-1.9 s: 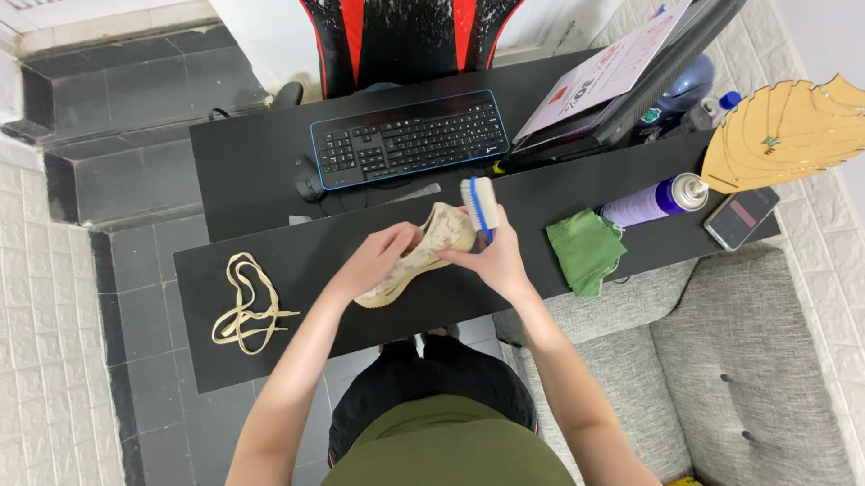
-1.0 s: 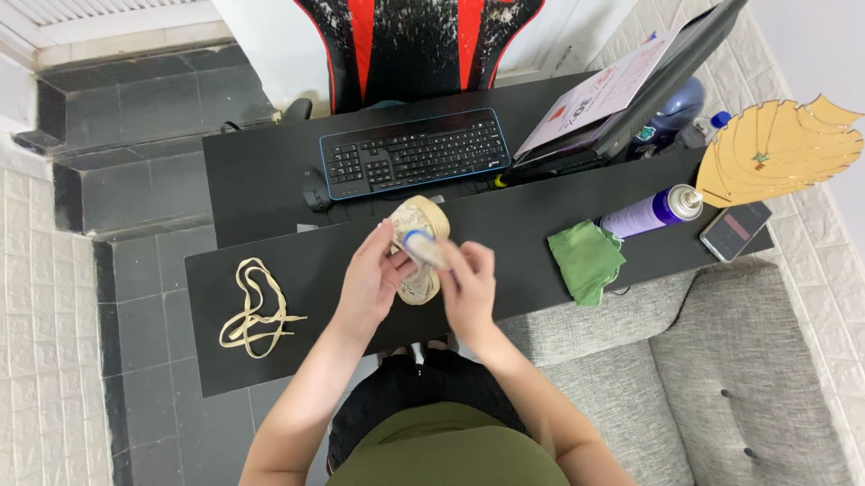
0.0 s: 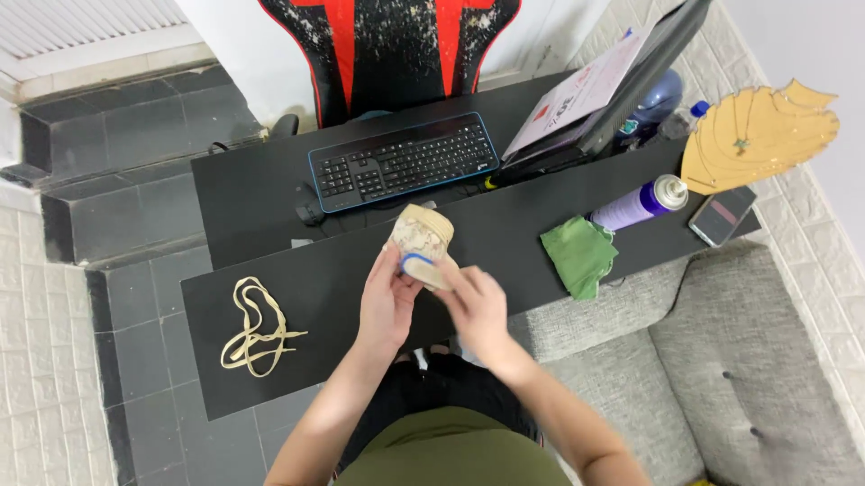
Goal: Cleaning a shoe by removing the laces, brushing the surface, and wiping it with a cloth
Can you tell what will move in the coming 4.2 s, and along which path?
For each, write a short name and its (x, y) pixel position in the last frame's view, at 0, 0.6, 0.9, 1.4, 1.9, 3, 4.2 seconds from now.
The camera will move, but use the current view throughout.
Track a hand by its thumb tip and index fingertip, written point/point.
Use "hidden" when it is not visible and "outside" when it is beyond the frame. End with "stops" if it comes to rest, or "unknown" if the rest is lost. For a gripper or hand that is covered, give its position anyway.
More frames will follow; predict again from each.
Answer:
cream floral canvas shoe: (419, 240) (446, 254) (459, 262) (472, 255) (473, 252) (439, 240) (394, 254)
blue and white brush: (428, 273) (477, 245) (501, 254) (495, 275) (516, 287) (473, 263) (437, 250)
left hand: (392, 248)/(404, 235) (432, 256)/(455, 252) (456, 262)/(481, 257) (464, 265)/(487, 258) (453, 262)/(479, 258) (421, 222)/(428, 217) (386, 203)/(396, 224)
right hand: (434, 289)/(441, 269) (478, 267)/(483, 249) (504, 271)/(510, 250) (497, 298)/(501, 280) (514, 304)/(516, 282) (470, 275)/(482, 252) (442, 260)/(438, 236)

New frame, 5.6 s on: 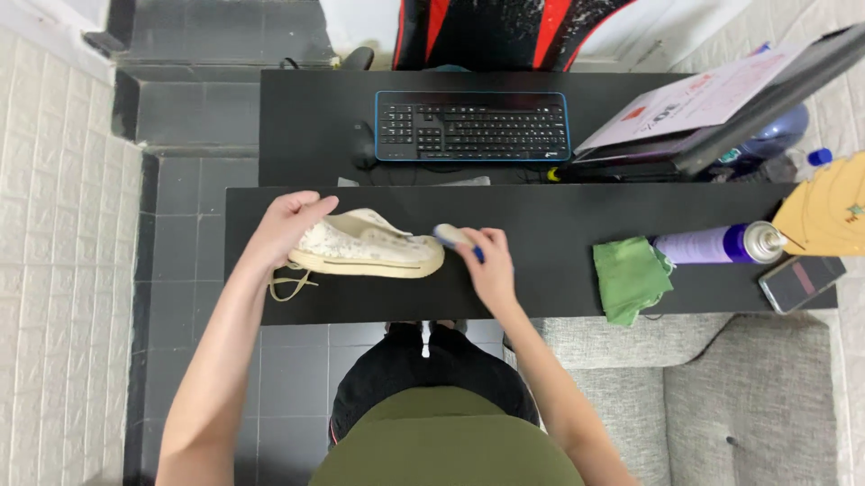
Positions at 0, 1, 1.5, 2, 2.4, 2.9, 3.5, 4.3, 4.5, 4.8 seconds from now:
cream floral canvas shoe: (365, 248) (442, 241) (448, 237) (442, 235) (437, 243) (441, 240) (432, 227) (458, 215) (456, 214) (447, 215)
blue and white brush: (458, 240) (564, 244) (563, 249) (556, 261) stops
purple spray can: (716, 244) (716, 244) (716, 244) (716, 244) (737, 251) (633, 276) (667, 250) (483, 290) (467, 286) (455, 284)
left hand: (331, 201)/(318, 219) (409, 272)/(384, 292) (431, 281)/(413, 279) (416, 283)/(412, 284) (405, 279)/(394, 267) (394, 256)/(392, 255) (381, 217)/(367, 254) (382, 196)/(383, 238) (394, 198)/(384, 246) (389, 199)/(371, 249)
right hand: (459, 247)/(463, 232) (558, 259)/(572, 244) (555, 266)/(568, 252) (706, 244)/(791, 265) (749, 238)/(843, 253) (695, 253)/(749, 223) (794, 237)/(714, 210) (455, 298)/(474, 260) (440, 287)/(446, 255) (433, 284)/(437, 253)

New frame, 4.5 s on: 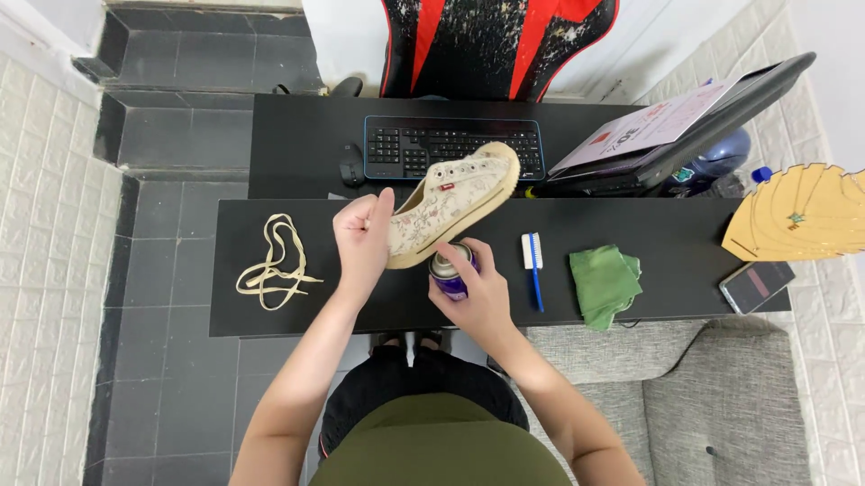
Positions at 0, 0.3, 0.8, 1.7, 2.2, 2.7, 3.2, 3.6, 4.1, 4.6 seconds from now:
cream floral canvas shoe: (446, 207) (437, 207) (435, 209) (430, 221) (417, 228) (412, 252) (439, 245) (432, 234) (448, 226) (437, 232)
purple spray can: (456, 279) (444, 277) (448, 270) (481, 257) (578, 247) (613, 207) (603, 217) stops
green cloth: (604, 283) (604, 283) (604, 283) (604, 283) (604, 283) (604, 283) (597, 270) (577, 280) (515, 245) (489, 261)
left hand: (390, 192)/(379, 237) (385, 192)/(368, 239) (383, 192)/(363, 238) (375, 201)/(374, 240) (358, 207)/(364, 224) (355, 240)/(351, 279) (385, 231)/(372, 269) (375, 218)/(376, 237) (383, 212)/(369, 258) (377, 224)/(355, 272)
right hand: (431, 278)/(437, 245) (424, 276)/(429, 243) (426, 268)/(433, 238) (461, 250)/(476, 217) (566, 223)/(616, 196) (602, 195)/(658, 182) (583, 259)/(625, 243) (566, 289)/(585, 278) (496, 234)/(503, 225) (484, 261)/(464, 240)

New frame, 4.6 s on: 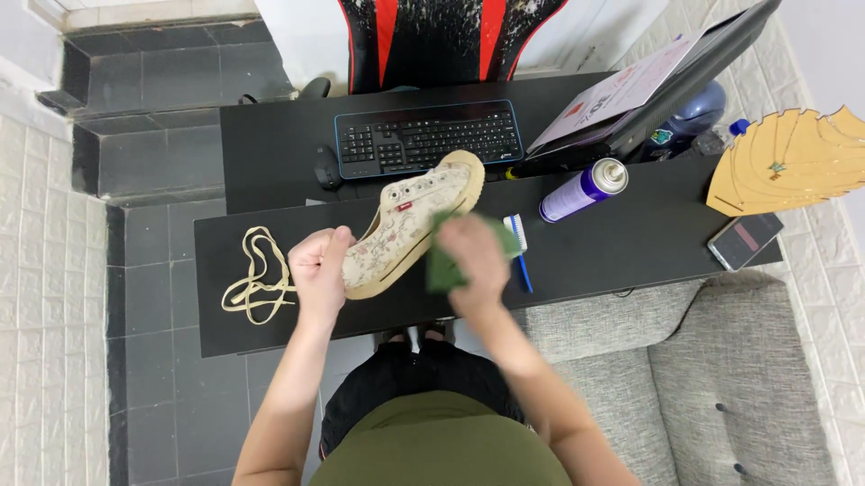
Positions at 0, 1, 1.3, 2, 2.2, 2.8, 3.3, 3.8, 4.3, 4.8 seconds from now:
cream floral canvas shoe: (409, 227) (423, 212) (421, 213) (427, 215) (416, 231) (421, 216) (435, 198) (432, 178) (428, 175) (427, 185)
green cloth: (462, 251) (463, 248) (451, 264) (423, 293) (484, 242) (480, 240) (467, 253) (464, 237) (429, 260) (446, 244)
left hand: (347, 226)/(332, 277) (375, 216)/(344, 264) (374, 212)/(343, 260) (376, 218)/(355, 266) (360, 234)/(336, 281) (366, 231)/(330, 274) (385, 211)/(346, 252) (390, 178)/(360, 220) (399, 171)/(371, 216) (385, 178)/(357, 221)
right hand: (458, 251)/(436, 232) (464, 253)/(447, 233) (446, 267)/(426, 255) (409, 315)/(391, 305) (486, 225)/(469, 232) (482, 241)/(466, 223) (470, 296)/(452, 242) (465, 255)/(451, 226) (425, 246)/(410, 242) (445, 226)/(421, 232)

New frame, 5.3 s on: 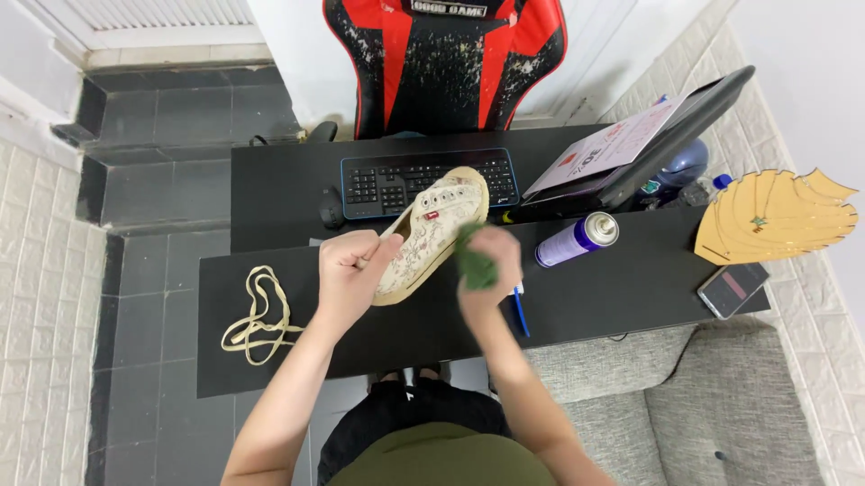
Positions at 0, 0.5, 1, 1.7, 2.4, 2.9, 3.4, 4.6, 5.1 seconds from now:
cream floral canvas shoe: (430, 236) (425, 235) (420, 243) (418, 244) (428, 243) (436, 231) (419, 233) (393, 296) (393, 295)
green cloth: (476, 258) (464, 266) (478, 252) (458, 270) (472, 278) (413, 313) (438, 292) (493, 292) (455, 277)
left hand: (400, 238)/(356, 278) (396, 237)/(355, 275) (387, 240)/(350, 279) (372, 236)/(346, 279) (376, 242)/(347, 287) (382, 225)/(359, 272) (363, 236)/(356, 273) (365, 327)/(344, 337) (389, 304)/(380, 294)
right hand: (485, 241)/(463, 243) (476, 259)/(451, 253) (488, 238)/(467, 242) (450, 278)/(444, 258) (473, 265)/(464, 244) (385, 330)/(379, 319) (431, 276)/(415, 289) (487, 274)/(493, 266) (447, 292)/(432, 266)

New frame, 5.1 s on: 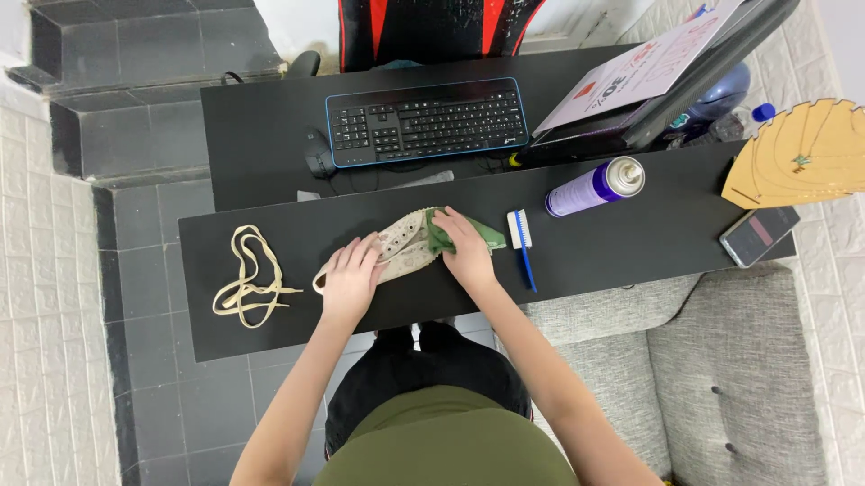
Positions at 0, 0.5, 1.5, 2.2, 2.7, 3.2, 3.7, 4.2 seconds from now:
cream floral canvas shoe: (391, 252) (390, 249) (382, 240) (372, 226) (368, 225) (373, 241) stops
purple spray can: (593, 188) (593, 188) (593, 188) (552, 231) (468, 248) (448, 236) stops
green cloth: (457, 234) (471, 235) (484, 277) stops
left hand: (386, 262)/(377, 252) (376, 261)/(369, 254) (392, 226)/(383, 227) (334, 222)/(349, 205) (327, 210)/(344, 192) (353, 218)/(361, 199) (356, 218)/(364, 200) (359, 213)/(368, 194)
right hand: (449, 248)/(432, 221) (459, 245)/(451, 219) (586, 202)/(646, 200) (585, 203)/(634, 162) (435, 237)/(441, 193) (412, 228)/(403, 192) (414, 231)/(400, 198) (415, 236)/(402, 202)

